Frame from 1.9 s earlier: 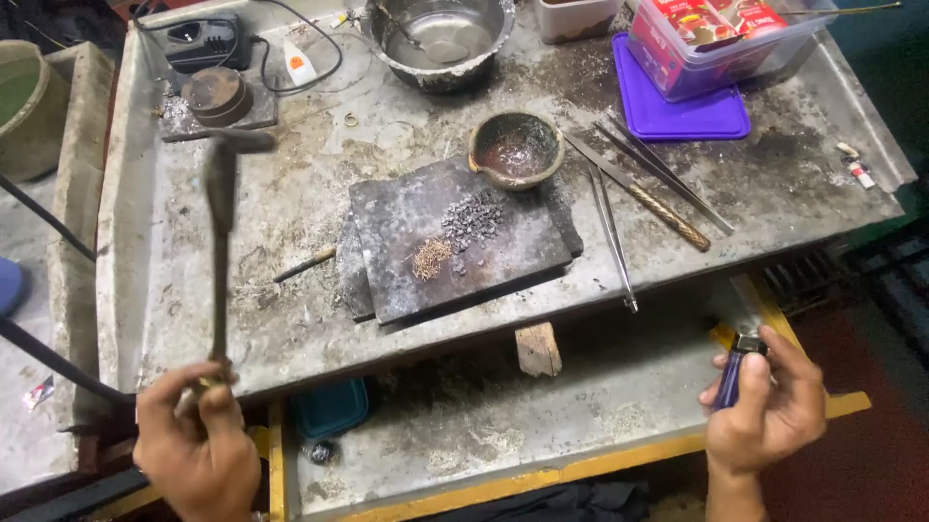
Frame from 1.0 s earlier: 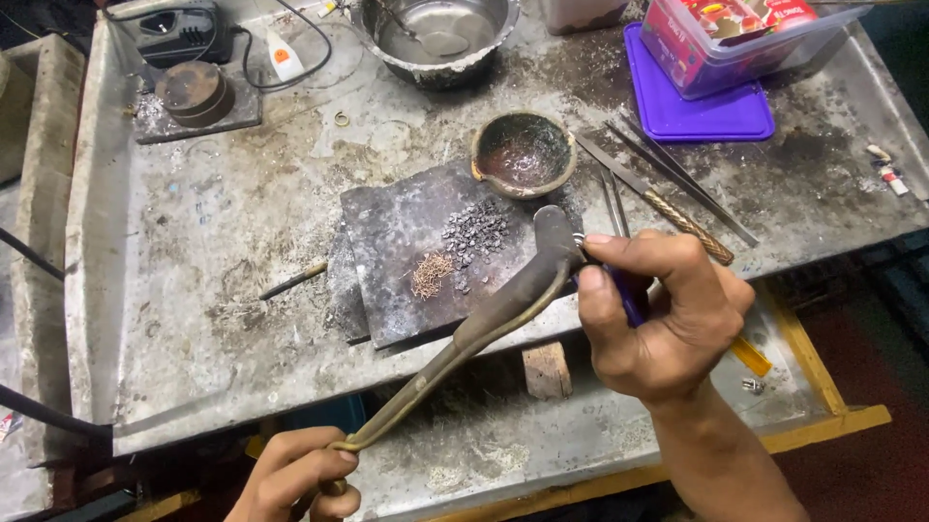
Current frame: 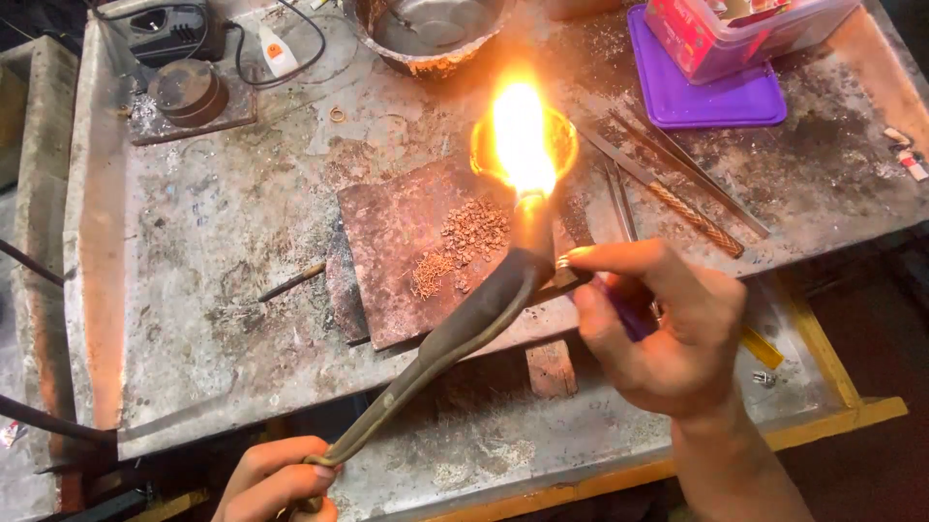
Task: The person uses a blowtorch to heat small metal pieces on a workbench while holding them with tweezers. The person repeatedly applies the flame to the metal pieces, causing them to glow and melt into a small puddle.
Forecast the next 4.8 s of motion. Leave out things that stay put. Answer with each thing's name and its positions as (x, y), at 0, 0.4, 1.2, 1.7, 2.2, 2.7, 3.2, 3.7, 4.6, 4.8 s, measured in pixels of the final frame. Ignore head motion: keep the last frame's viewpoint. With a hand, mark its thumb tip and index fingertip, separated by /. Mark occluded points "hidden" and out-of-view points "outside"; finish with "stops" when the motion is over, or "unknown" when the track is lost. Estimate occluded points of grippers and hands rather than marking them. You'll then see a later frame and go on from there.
brass blowtorch: (433, 355) (257, 324) (24, 375) (84, 385) (105, 378) (67, 383) (97, 370) (89, 363) (75, 337) (77, 335)
purple lighter: (617, 297) (841, 255) (688, 241) stops
shiny steel tweezers: (621, 210) (621, 210) (621, 210) (621, 210) (621, 210) (586, 242) (648, 267) (688, 267) (592, 351) outside
left hand: (336, 486)/(332, 473) (213, 513)/(236, 471) (144, 468)/(191, 468) outside/(147, 500) (205, 511)/(182, 470) (236, 519)/(206, 463) (161, 513)/(176, 459) outside/(144, 476) outside/(127, 481) outside/(130, 478)
right hand: (586, 285)/(583, 261) (851, 249)/(890, 208) (756, 277)/(760, 277) (716, 297)/(728, 292) (639, 264)/(652, 238) (615, 255)/(620, 215) (698, 253)/(679, 234) (787, 322)/(763, 314) (695, 336)/(691, 340) (548, 435)/(547, 450)

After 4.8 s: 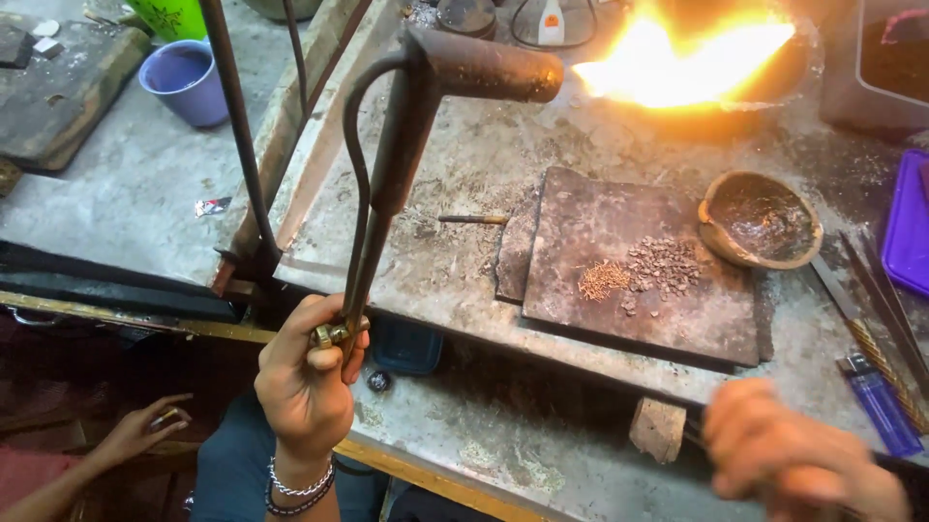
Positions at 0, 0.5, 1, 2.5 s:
brass blowtorch: (392, 174) (348, 179) (427, 270) (495, 400)
shiny steel tweezers: (813, 452) (829, 498) (899, 414) (787, 401)
left hand: (327, 346)/(351, 301) (321, 336)/(336, 314) (367, 359)/(371, 332) (368, 385)/(401, 370)
right hand: (785, 489)/(724, 499) outside outside/(905, 410) (736, 389)/(768, 374)

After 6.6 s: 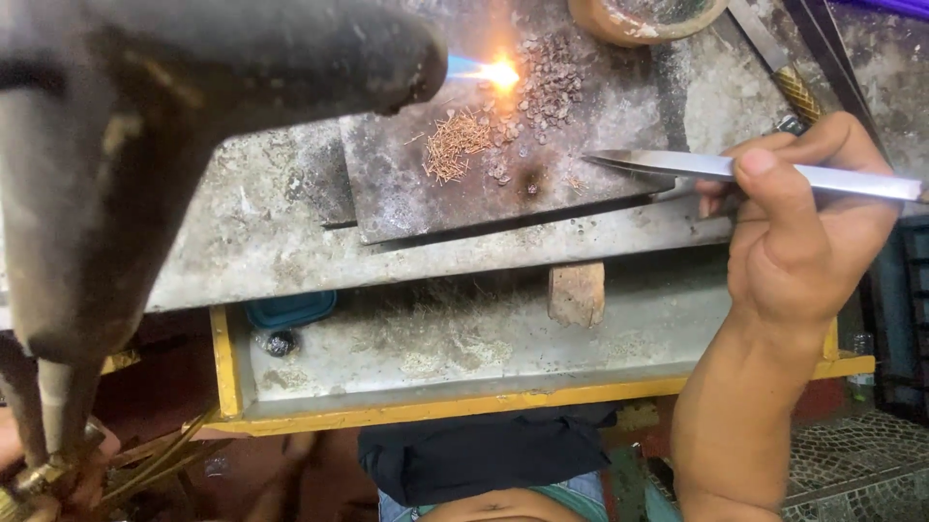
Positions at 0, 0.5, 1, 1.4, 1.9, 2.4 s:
brass blowtorch: hidden (199, 216) (280, 273) (325, 314) (350, 332) (381, 317)
shiny steel tweezers: (755, 171) (729, 85) (855, 130) (766, 219) (763, 229) (746, 226)
right hand: (750, 151)/(781, 170) (715, 45)/(718, 94) (789, 121)/(830, 131) (723, 231)/(759, 216) (724, 240)/(751, 223) (687, 235)/(725, 217)

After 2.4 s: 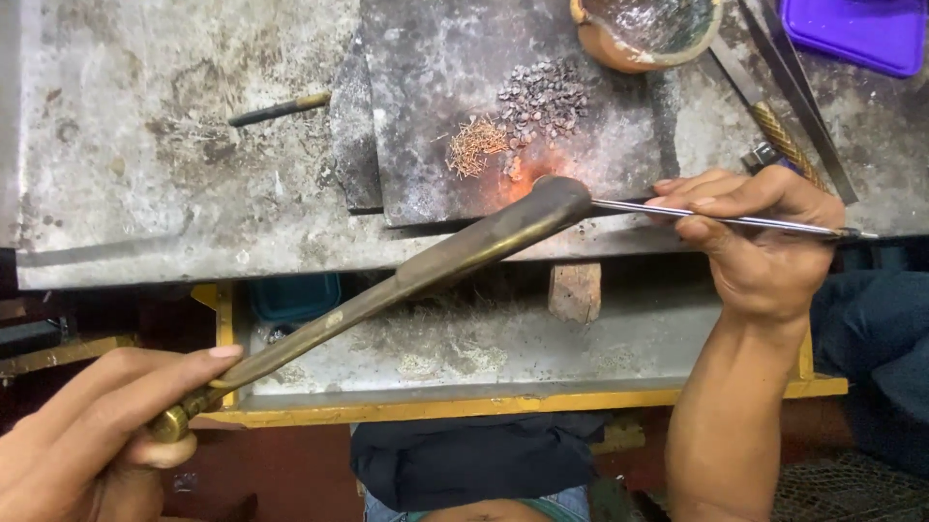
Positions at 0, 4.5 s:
brass blowtorch: (406, 283) (464, 297)
shiny steel tweezers: (726, 219) (749, 222)
left hand: (200, 409)/(237, 349) (167, 451)/(227, 365)
right hand: (676, 227)/(708, 211) (712, 225)/(712, 208)

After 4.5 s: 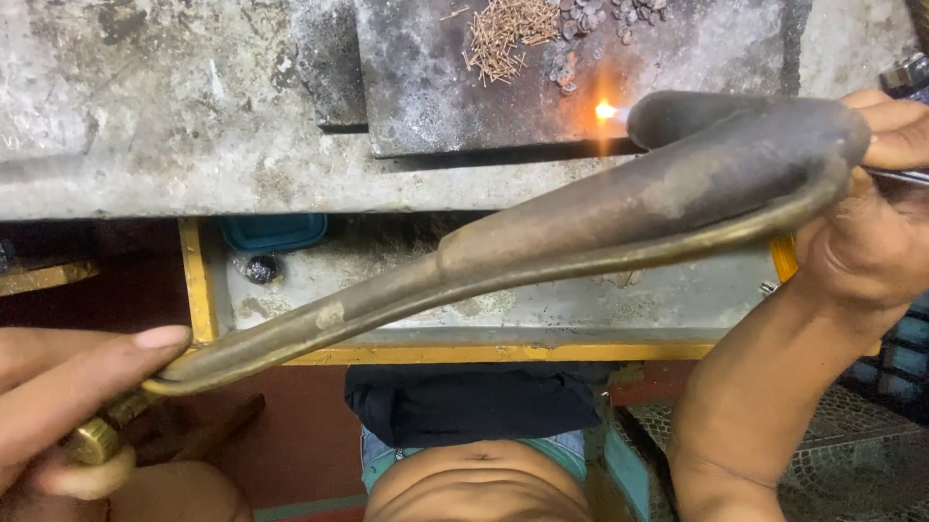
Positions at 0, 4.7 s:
brass blowtorch: (486, 254) (175, 162)
shiny steel tweezers: (900, 175) (796, 174)
left hand: (102, 454)/(173, 344) (97, 446)/(78, 435)
right hand: (840, 176)/(840, 150) (745, 161)/(809, 167)

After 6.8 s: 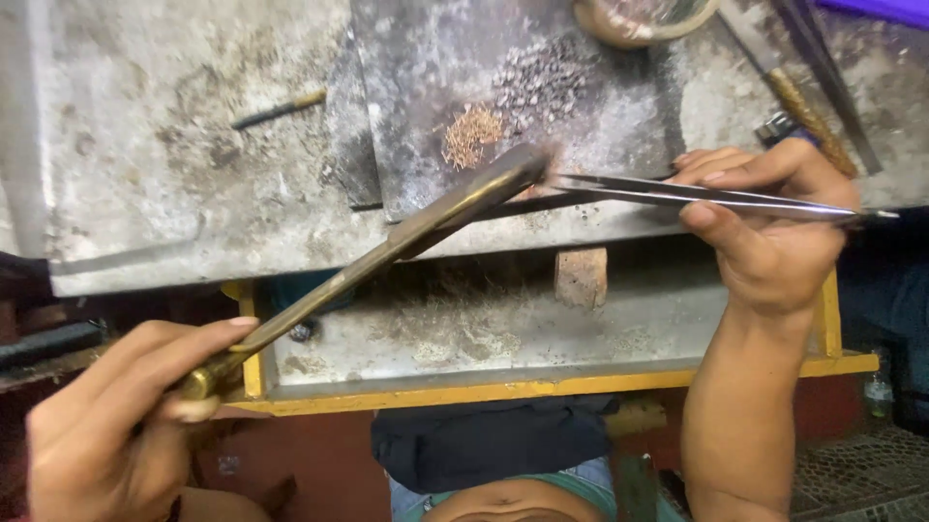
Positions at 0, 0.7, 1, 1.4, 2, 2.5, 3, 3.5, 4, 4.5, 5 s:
brass blowtorch: (385, 254) (385, 249) (359, 274) (355, 275) (384, 239) (401, 264) (402, 263) (398, 273) (401, 304) (331, 276) (297, 269)
shiny steel tweezers: (723, 199) (762, 202) (767, 193) (742, 203) (701, 217) (714, 212) (712, 211) (718, 212) (708, 207) (693, 206) (698, 202)
left hand: (198, 386)/(244, 326) (189, 463)/(238, 378) (145, 507)/(194, 413) (155, 415)/(210, 360) (199, 396)/(232, 325) (201, 381)/(249, 331) (185, 367)/(245, 328) (146, 392)/(235, 335) (153, 417)/(237, 354) (124, 431)/(163, 360) (120, 437)/(146, 362)
right hand: (689, 211)/(726, 186) (737, 208)/(761, 190) (757, 190)/(770, 176) (712, 221)/(748, 203) (653, 230)/(689, 207) (662, 226)/(695, 201) (654, 223)/(689, 201) (655, 223)/(689, 198) (663, 220)/(700, 194) (646, 217)/(683, 193) (670, 211)/(704, 194)

